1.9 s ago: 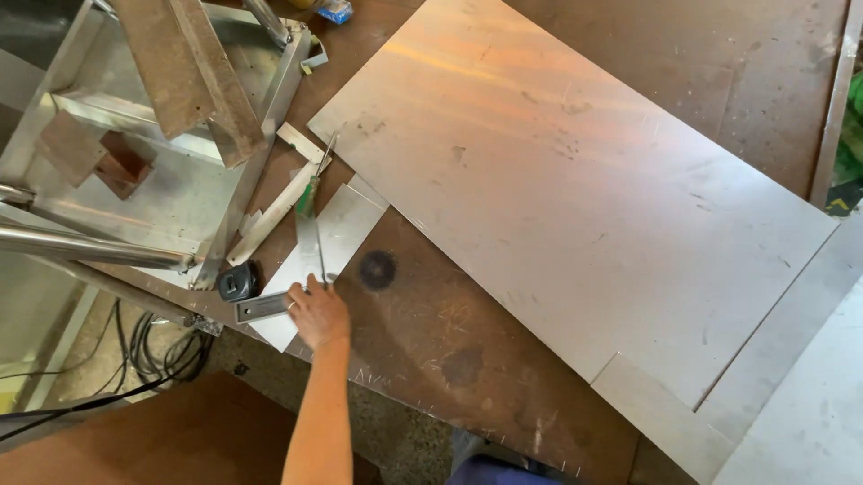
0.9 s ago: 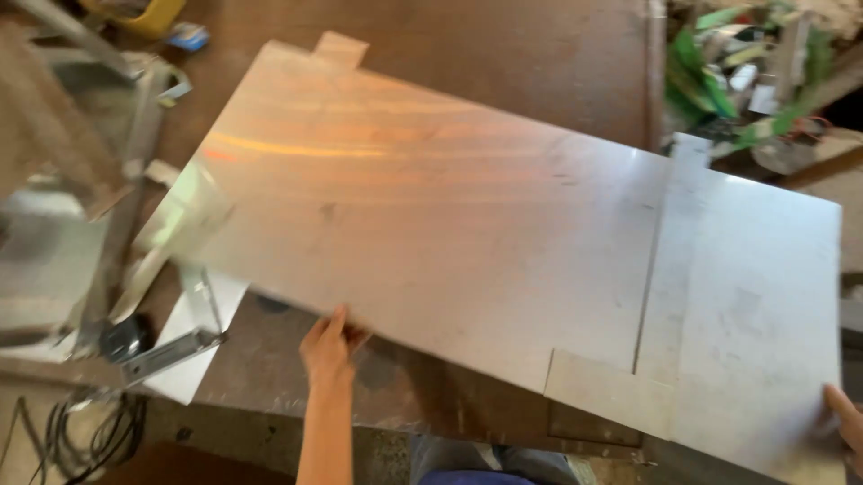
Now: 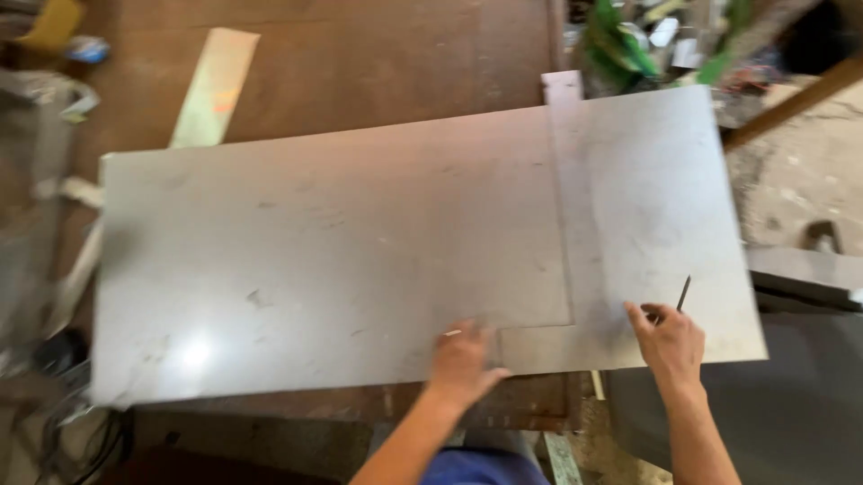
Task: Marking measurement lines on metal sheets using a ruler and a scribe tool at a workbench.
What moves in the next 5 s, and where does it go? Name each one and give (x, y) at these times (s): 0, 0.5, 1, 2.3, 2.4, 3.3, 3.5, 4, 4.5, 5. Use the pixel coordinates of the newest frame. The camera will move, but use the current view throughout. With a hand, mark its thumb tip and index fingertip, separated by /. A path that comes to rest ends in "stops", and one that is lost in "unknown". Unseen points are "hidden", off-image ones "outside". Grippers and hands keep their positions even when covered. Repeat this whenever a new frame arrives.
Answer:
large L-shaped steel square ruler: (587, 263) (435, 269) (315, 291) (264, 325) (262, 322) (265, 287) (270, 278) (274, 264) (286, 256) (301, 257)
thin dark metal scribe: (681, 299) (518, 315) (442, 444) (392, 440) (381, 439) (333, 406) (336, 404) (339, 411) (363, 426) (376, 447)
left hand: (494, 365)/(471, 332) (399, 392)/(388, 349) (280, 405)/(278, 357) (221, 438)/(215, 388) (228, 435)/(223, 385) (257, 327)/(255, 288) (300, 260)/(285, 222) (319, 258)/(289, 208) (317, 243)/(290, 203) (319, 241)/(294, 197)
right hand: (643, 298)/(653, 305) (469, 327)/(492, 326) (419, 434)/(454, 417) (373, 447)/(377, 452) (361, 441)/(366, 447) (312, 389)/(316, 402) (314, 386)/(317, 402) (316, 391)/(319, 408) (337, 407)/(340, 421) (351, 426)/(355, 440)

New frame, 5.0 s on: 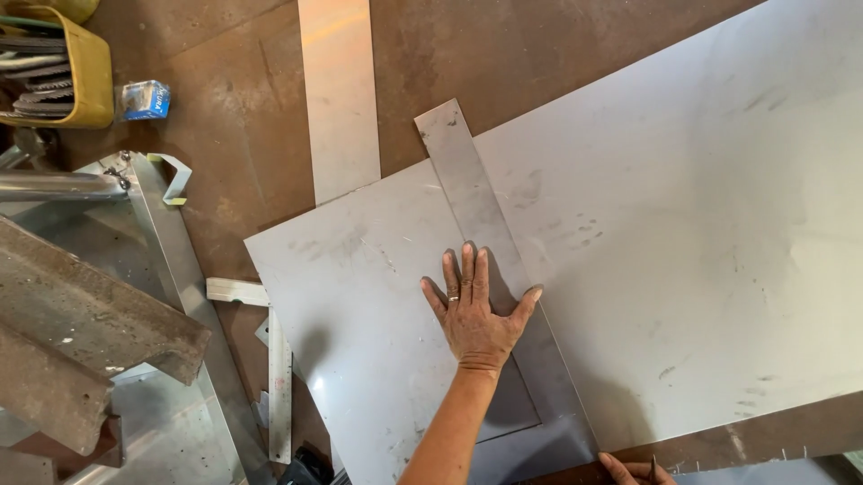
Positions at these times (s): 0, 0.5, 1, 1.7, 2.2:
large L-shaped steel square ruler: (522, 321) (526, 319) (537, 338) (533, 334) (528, 327)
thin dark metal scribe: (654, 470) (653, 482) outside stops
right hand: (608, 453)/(617, 465) (608, 462)/(614, 473) (619, 469)/(625, 480) stops

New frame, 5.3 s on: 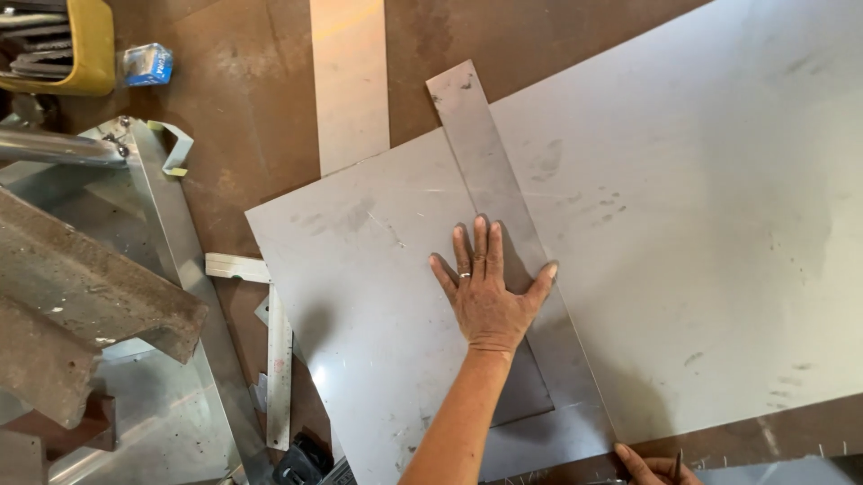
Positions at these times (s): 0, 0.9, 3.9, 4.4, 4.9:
thin dark metal scribe: hidden (670, 483) hidden hidden (681, 450)

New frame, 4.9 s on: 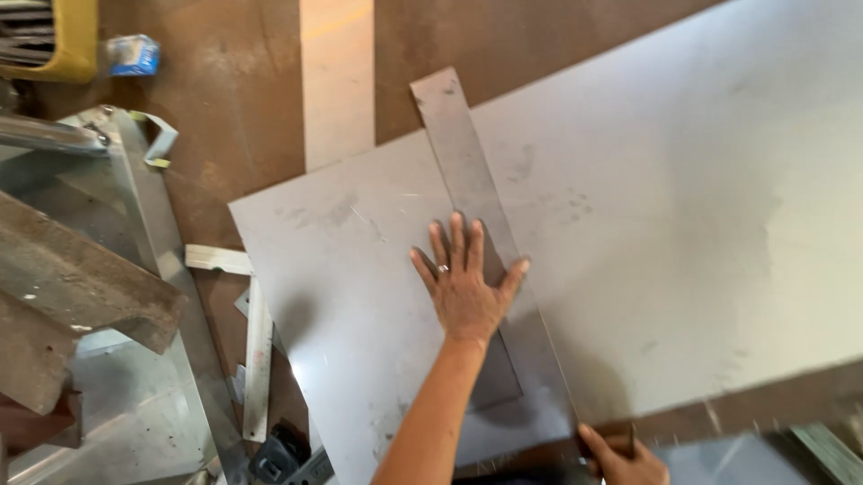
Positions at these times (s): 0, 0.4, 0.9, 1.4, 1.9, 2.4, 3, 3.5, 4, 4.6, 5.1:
large L-shaped steel square ruler: (507, 290) (524, 332) (567, 335) (566, 320) (559, 318) (527, 293) (504, 255) (485, 251) (459, 246) (489, 298) (520, 432)
thin dark metal scribe: (632, 443) (624, 424) (623, 425) (626, 426) (626, 424) (619, 413) (613, 407) (496, 121) (465, 90) (574, 370) (646, 414)
left hand: (527, 267)/(476, 220) (548, 341)/(509, 249) (535, 374)/(512, 259) (538, 375)/(514, 258) (539, 374)/(513, 257) (539, 366)/(509, 251) (534, 352)/(509, 242) unknown
right hand: (593, 450)/(599, 457) (578, 414)/(587, 433) (581, 413)/(589, 433) (582, 414)/(589, 433) (584, 412)/(590, 433) (579, 405)/(589, 427) (581, 403)/(598, 420) (506, 136)/(498, 117) (485, 110)/(466, 82) (604, 406)/(577, 354) (643, 432)/(642, 415)

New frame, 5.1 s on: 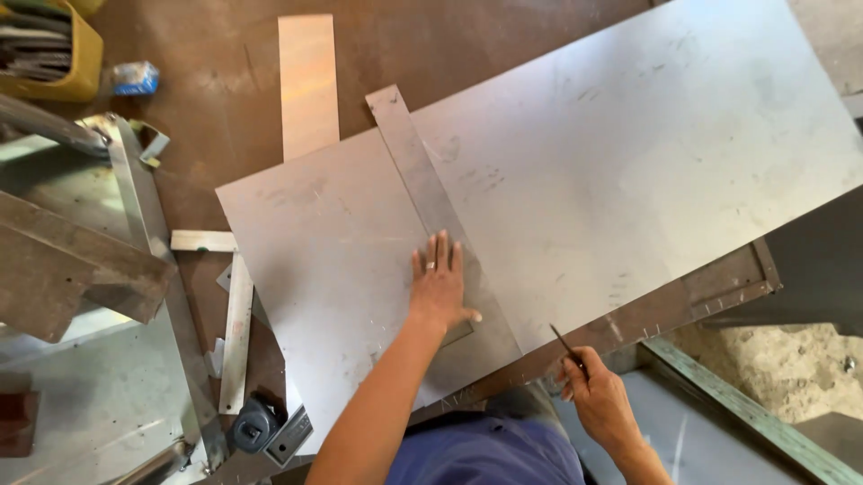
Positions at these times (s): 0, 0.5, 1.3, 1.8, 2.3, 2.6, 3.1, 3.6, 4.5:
large rectangular steel sheet: (553, 195) (566, 184) (602, 173) (596, 186) (540, 228) stops
large L-shaped steel square ruler: (454, 256) (585, 272) (585, 272) (585, 272) (597, 264) (536, 286) (467, 307) (450, 286) (473, 280)
thin dark metal scribe: (568, 348) (542, 330) (651, 244) (688, 238) (590, 321) (558, 356) (543, 395) (534, 384) (533, 393)
left hand: (477, 324)/(455, 242) (327, 354)/(280, 369) (351, 359)/(357, 385) (413, 356)/(397, 383) (549, 390)/(516, 343) (497, 427)/(468, 387) (468, 451)/(435, 406) (425, 267)/(376, 238) (428, 263)/(369, 227)
right hand: (567, 360)/(566, 352) (530, 351)/(544, 326) (628, 271)/(656, 251) (653, 269)/(685, 259) (573, 336)/(585, 330) (544, 366)/(550, 362) (518, 401)/(515, 408) (508, 390)/(506, 398) (505, 394)/(503, 397)

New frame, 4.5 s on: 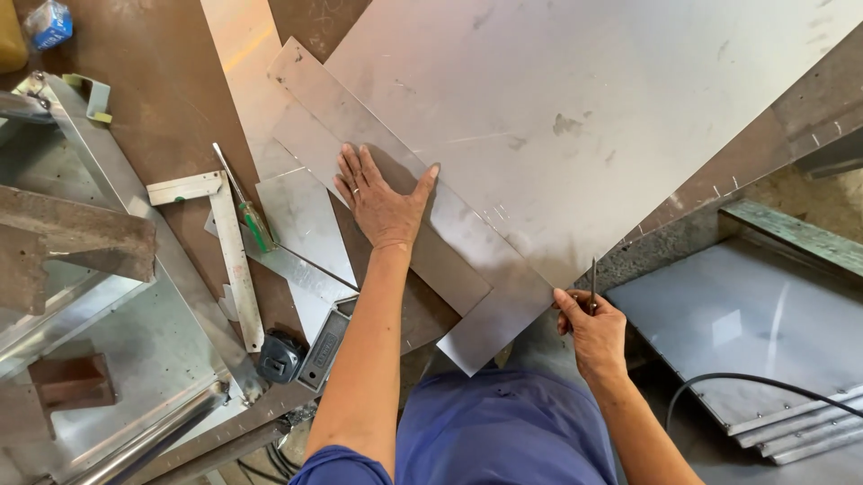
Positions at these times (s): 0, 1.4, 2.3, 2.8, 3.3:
large L-shaped steel square ruler: (445, 213) (392, 131) outside outside outside
left hand: (437, 170)/(357, 145) (431, 162)/(353, 140) (424, 146)/(345, 126) unknown

